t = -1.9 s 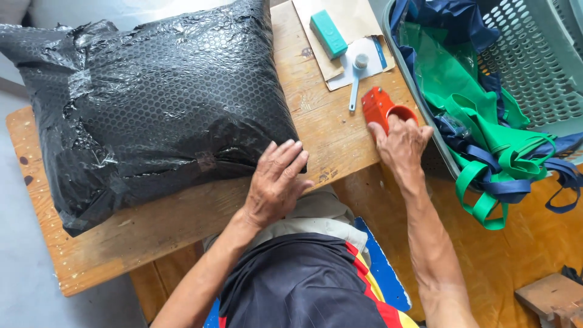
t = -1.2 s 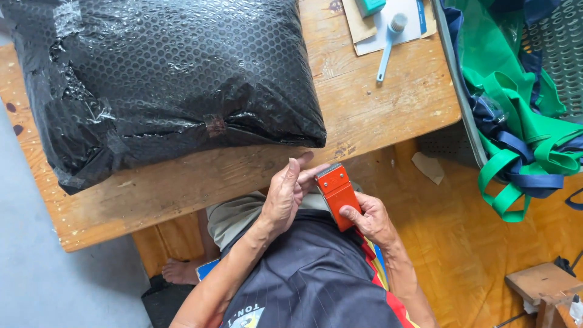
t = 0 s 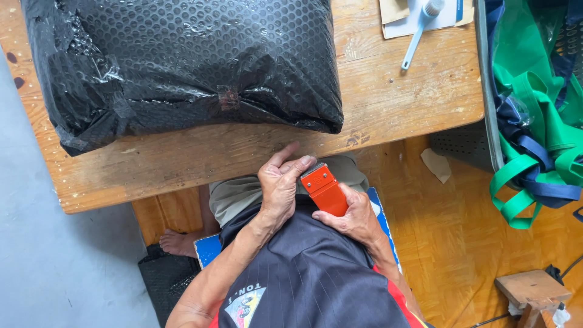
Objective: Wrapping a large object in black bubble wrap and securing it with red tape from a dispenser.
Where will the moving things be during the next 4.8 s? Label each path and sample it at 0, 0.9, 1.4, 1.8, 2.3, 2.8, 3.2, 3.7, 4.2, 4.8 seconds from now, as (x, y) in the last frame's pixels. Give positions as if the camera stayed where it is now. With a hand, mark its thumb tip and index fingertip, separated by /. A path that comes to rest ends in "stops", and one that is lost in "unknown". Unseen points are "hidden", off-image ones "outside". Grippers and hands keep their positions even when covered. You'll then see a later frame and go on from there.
red tape dispenser: (325, 190) (326, 184) (348, 195) (374, 170) (467, 75) (467, 87) stops
black bubble-wrapped package: (182, 55) (182, 55) (182, 55) (182, 55) (182, 55) (182, 55) (182, 55) (200, 25) stops
piece of clear tape: hidden hidden (350, 169) (397, 229) (347, 156) (343, 153) (352, 167) (375, 185) (345, 124) (336, 114)
left hand: (310, 158)/(297, 142) (318, 166)/(306, 144) (345, 191)/(360, 189) (378, 246)/(391, 242) (294, 181)/(327, 129) (294, 190)/(322, 131) (341, 243)/(328, 149) (319, 155)/(326, 145) (317, 135)/(321, 132) (313, 135)/(323, 130)
right hand: (315, 214)/(326, 197) (313, 204)/(326, 192) (323, 212)/(334, 201) (352, 187)/(365, 182) (433, 90)/(463, 90) (353, 153)/(343, 148) (352, 172)/(358, 172) (375, 198)/(390, 187) (329, 144)/(361, 131) (320, 127)/(347, 122)

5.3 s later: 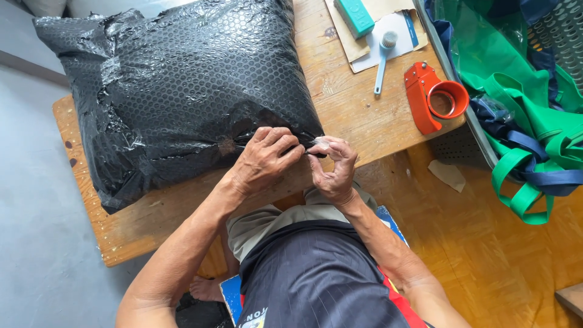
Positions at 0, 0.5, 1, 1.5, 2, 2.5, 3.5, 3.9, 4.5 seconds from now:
piece of clear tape: (321, 142) (341, 137) (314, 153) (309, 152) (310, 152) (312, 150) (308, 147) (309, 145) (308, 138)
left hand: (301, 150)/(301, 150) (306, 148)/(293, 144) (303, 146)/(297, 137) (304, 145)/(297, 136) (304, 152)/(298, 142) (305, 150)/(302, 145) (302, 146)/(317, 128) (305, 143)/(319, 125) (304, 139)/(309, 120)
right hand: (308, 153)/(330, 146) (328, 151)/(353, 141) (310, 158)/(318, 150) (304, 154)/(309, 148) (304, 152)/(314, 145) (305, 155)/(318, 139) (308, 152)/(314, 142) (311, 146)/(315, 142) (313, 137)/(317, 140)

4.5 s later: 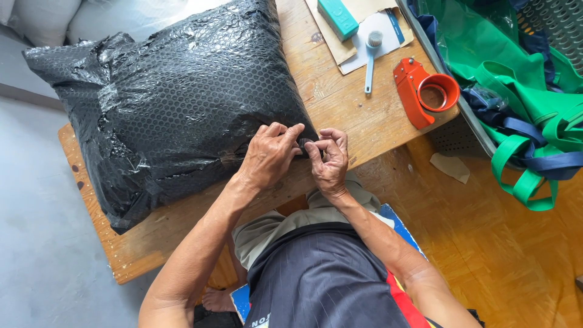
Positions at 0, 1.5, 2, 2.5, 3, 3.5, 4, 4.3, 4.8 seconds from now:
left hand: (299, 146)/(302, 127) (296, 127)/(293, 118) (295, 127)/(292, 117) (270, 160)/(259, 137) (263, 159)/(263, 150) (259, 155)/(253, 163) (257, 153)/(255, 155) (265, 152)/(253, 152) (267, 151)/(252, 150)
right hand: (308, 143)/(312, 146) (298, 140)/(313, 136) (313, 142)/(310, 129) (295, 148)/(308, 126) (268, 163)/(270, 155) (264, 154)/(275, 154) (275, 153)/(304, 108) (298, 136)/(304, 132) (298, 140)/(299, 140)

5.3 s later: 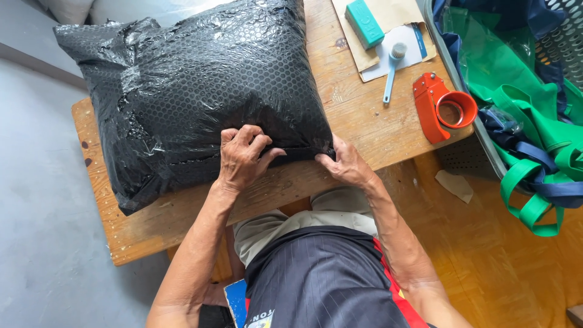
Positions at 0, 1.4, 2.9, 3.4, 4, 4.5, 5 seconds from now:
black bubble-wrapped package: (204, 97) (218, 117) (215, 114) (199, 113) (201, 119) (214, 113) (219, 112)
navy blue fabric strap: hidden (298, 185) (262, 206) (251, 219) (244, 224) (279, 201) (279, 210)
left hand: (285, 149)/(269, 144) (135, 169)/(118, 159) (240, 167)/(240, 163) (212, 158)/(214, 146) (217, 181)/(223, 170) (222, 192)/(236, 178) (218, 190)/(230, 174)
right hand: (310, 154)/(313, 144) (260, 289)/(228, 257) (286, 197)/(271, 187) (266, 213)/(267, 219) (229, 164)/(244, 165) (252, 181)/(258, 174) (268, 194)/(272, 189)

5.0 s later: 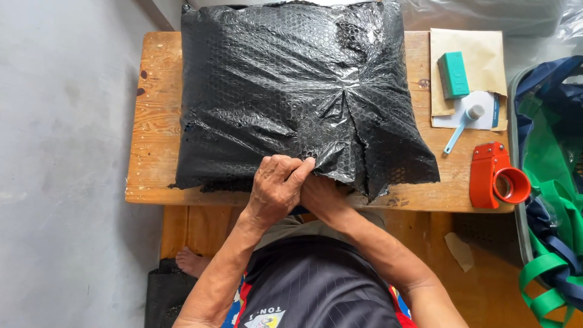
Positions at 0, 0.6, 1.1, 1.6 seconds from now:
navy blue fabric strap: (300, 210) (314, 204) (313, 199) (282, 208)
left hand: (299, 170)/(316, 161) (303, 173)/(320, 164) (308, 184)/(299, 166) (185, 172)/(175, 159)
right hand: (295, 191)/(300, 188) (300, 191)/(295, 184) (305, 193)/(291, 186) (292, 192)/(269, 188)

